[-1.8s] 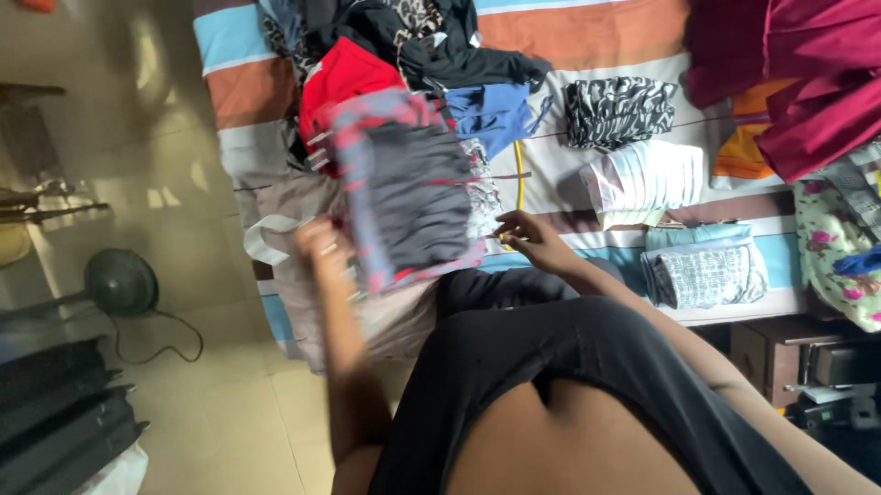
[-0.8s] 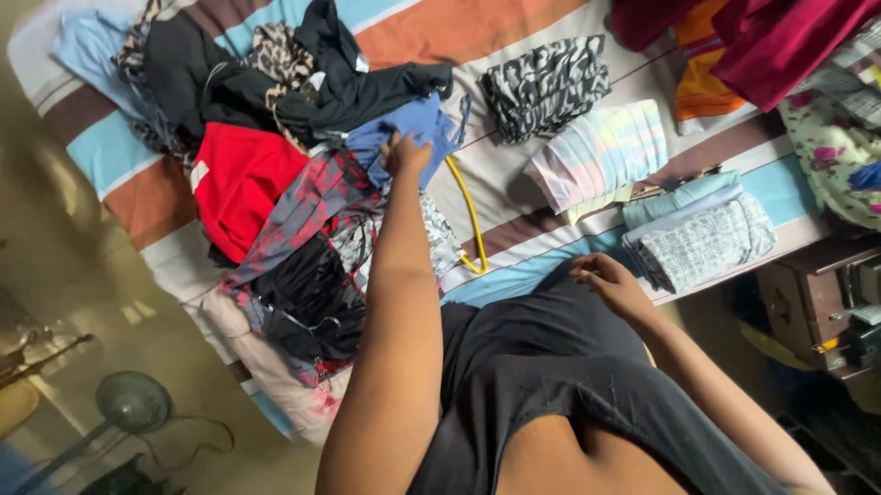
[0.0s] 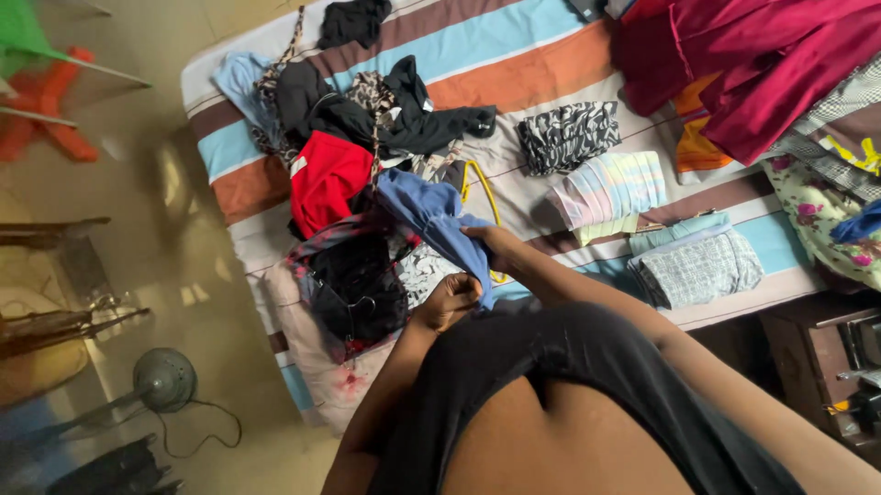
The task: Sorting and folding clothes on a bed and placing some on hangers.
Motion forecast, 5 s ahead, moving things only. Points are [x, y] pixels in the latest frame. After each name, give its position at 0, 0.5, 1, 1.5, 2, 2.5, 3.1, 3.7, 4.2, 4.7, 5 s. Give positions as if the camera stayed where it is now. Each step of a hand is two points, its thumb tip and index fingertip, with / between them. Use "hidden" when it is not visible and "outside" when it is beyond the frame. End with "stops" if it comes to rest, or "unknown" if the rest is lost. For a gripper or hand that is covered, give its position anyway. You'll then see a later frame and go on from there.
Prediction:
blue strappy top: [434, 220] [508, 200] [518, 256] [454, 306] [452, 325] [436, 326] [438, 341] [538, 476] [523, 492] [485, 322] [503, 324]
left hand: [473, 291]/[471, 290] [452, 267]/[434, 241] [457, 176]/[447, 158] [343, 168]/[356, 163] [406, 199]/[411, 199] [331, 198]/[346, 196] [170, 221]/[166, 197] [456, 245]/[456, 194] [461, 227]/[487, 233] [442, 253]/[466, 255] [218, 300]/[211, 255]
right hand: [471, 220]/[459, 232] [529, 136]/[519, 130] [506, 142]/[483, 149] [566, 133]/[543, 128] [464, 213]/[448, 187] [435, 265]/[441, 209] [643, 182]/[640, 157] [568, 211]/[568, 203] [533, 244]/[523, 171] [502, 180]/[503, 187] [627, 128]/[619, 121]

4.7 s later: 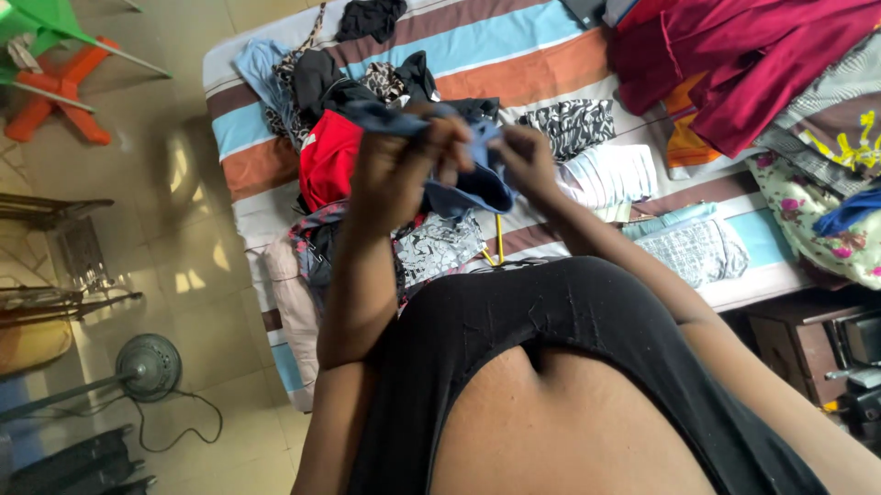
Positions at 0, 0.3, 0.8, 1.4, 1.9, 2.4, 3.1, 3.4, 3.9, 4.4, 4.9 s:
blue strappy top: [468, 172] [481, 139] [491, 198] [492, 221] [457, 185] [486, 151] [494, 167] [487, 146] [460, 210] [458, 239] [469, 211]
left hand: [437, 130]/[458, 142] [245, 146]/[242, 119] [336, 185]/[365, 141] [420, 214]/[440, 210] [363, 208]/[380, 180] [505, 178]/[488, 142] [453, 201]/[458, 184] [426, 169]/[441, 153] [406, 204]/[415, 208] [403, 272]/[402, 273] [396, 276]/[378, 272]
right hand: [500, 141]/[500, 149] [612, 86]/[605, 81] [596, 163]/[574, 162] [585, 176]/[568, 181] [571, 166]/[543, 177] [511, 138]/[489, 148] [544, 118]/[503, 137] [557, 70]/[508, 94] [499, 186]/[478, 197] [486, 207]/[469, 226] [502, 181]/[488, 193]

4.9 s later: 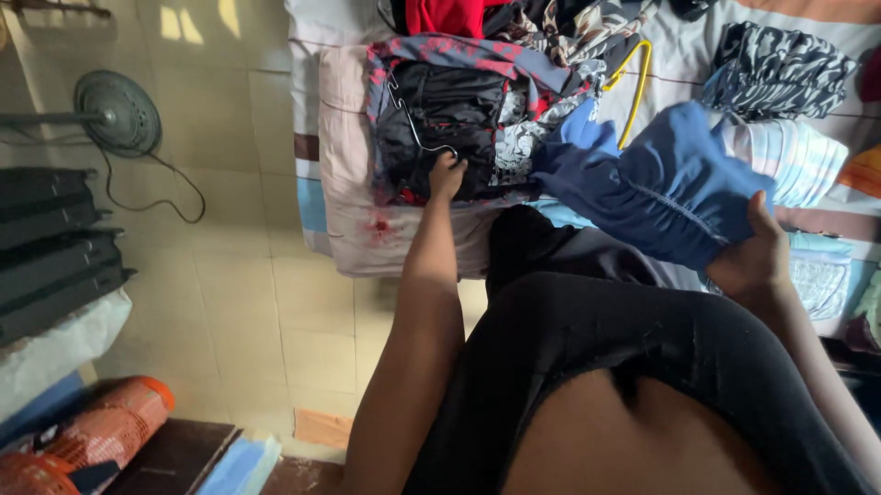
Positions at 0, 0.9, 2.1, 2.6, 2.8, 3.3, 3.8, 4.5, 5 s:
blue strappy top: [661, 186] [724, 199] [742, 51] outside [864, 201] outside [858, 182] [812, 256] outside
grey and red floral dress bundle: [461, 121] [605, 211] [799, 434] [759, 344] [769, 305] outside outside outside outside
metal wire hanger: [416, 135] [709, 337] hidden outside outside hidden hidden hidden hidden
left hand: [467, 163]/[446, 147] [600, 183]/[611, 169] outside outside outside [779, 54]/outside [666, 173]/[730, 64] [599, 237]/[676, 170] [836, 122]/[840, 77]
right hand: [761, 186]/[702, 171] [832, 217]/[762, 170] [628, 120]/[641, 42] [863, 237]/[806, 214] outside outside outside outside outside

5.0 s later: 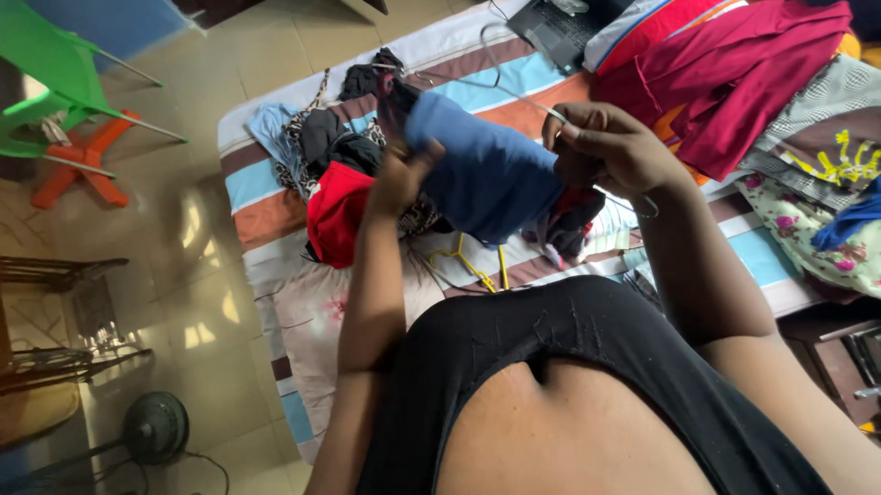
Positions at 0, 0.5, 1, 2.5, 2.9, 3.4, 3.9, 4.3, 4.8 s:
blue strappy top: [485, 172] [454, 163] [479, 196] [498, 166] [502, 170] [511, 152] [450, 147] [378, 184] [343, 260]
grey and red floral dress bundle: [567, 227] [530, 223] [565, 232] [443, 268] [444, 264] [445, 266] [422, 257] [407, 240] [396, 265]
metal wire hanger: [509, 91] [512, 102] [489, 145] [450, 132] [443, 115] [388, 152] [369, 155] [279, 215] [275, 320]
left hand: [440, 152]/[440, 141] [376, 112]/[369, 101] [413, 160]/[400, 149] [385, 218]/[396, 226] [383, 221]/[393, 229] [378, 215]/[391, 222] [367, 213]/[381, 218] [325, 269]/[339, 272] [316, 338]/[322, 335]
right hand: [567, 128]/[555, 149] [587, 139]/[571, 158] [585, 136]/[575, 144] [557, 114]/[540, 101] [555, 109]/[545, 82] [571, 101]/[560, 59] [477, 236]/[472, 181] [491, 290]/[485, 281] [507, 274]/[504, 272]

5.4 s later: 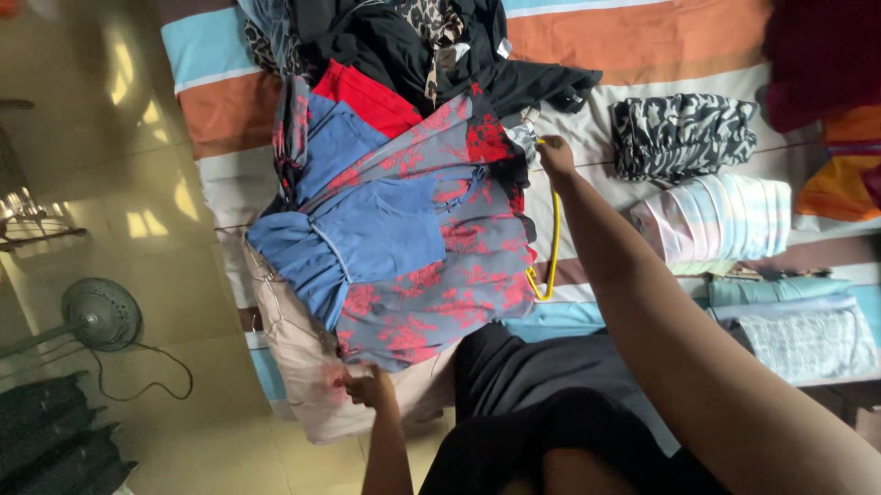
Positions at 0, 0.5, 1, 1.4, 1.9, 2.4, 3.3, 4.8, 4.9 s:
black and beige patterned camisole: [520, 140] [484, 154] [507, 232] [619, 292] [711, 188] [685, 410] [673, 398] outside outside
left hand: [369, 355]/[338, 371] [414, 394]/[407, 386] [471, 303]/[474, 292] [484, 200]/[543, 175] [567, 262]/[591, 210] [590, 441]/[615, 328] [601, 269]/[602, 265] [337, 462]/[417, 418] unknown
right hand: [532, 148]/[535, 141] [494, 178]/[485, 178] [579, 265]/[584, 276] [649, 416]/[629, 399] [808, 307]/[745, 270] outside/[843, 309] [800, 322]/[770, 278] unknown

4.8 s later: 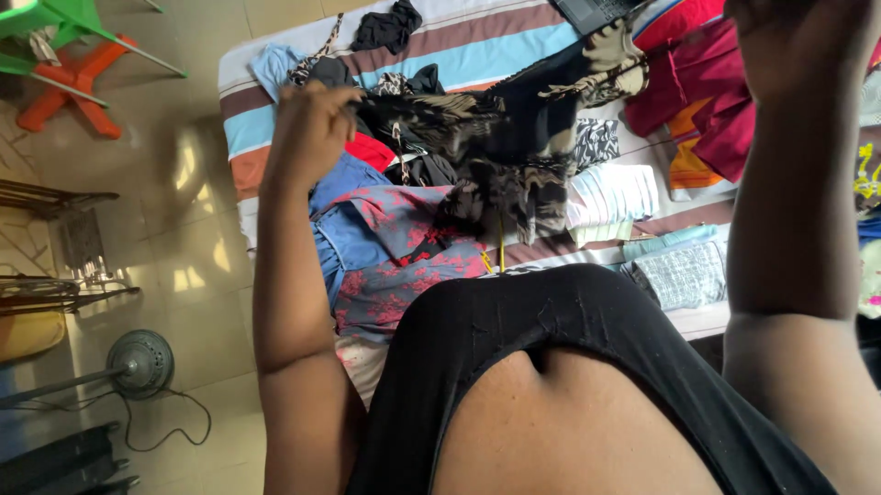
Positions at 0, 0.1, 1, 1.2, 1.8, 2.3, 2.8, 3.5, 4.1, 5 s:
black and beige patterned camisole: [509, 138] [502, 125] [519, 120] [509, 129] [492, 118] [490, 174] [497, 149] [517, 172] [501, 142] [489, 152]
left hand: [345, 110]/[361, 97] [332, 80]/[353, 72] outside outside outside [492, 95]/[494, 68] [479, 31]/[499, 68] [442, 175]/[461, 161] [322, 113]/[338, 110] [354, 131]/[367, 113]

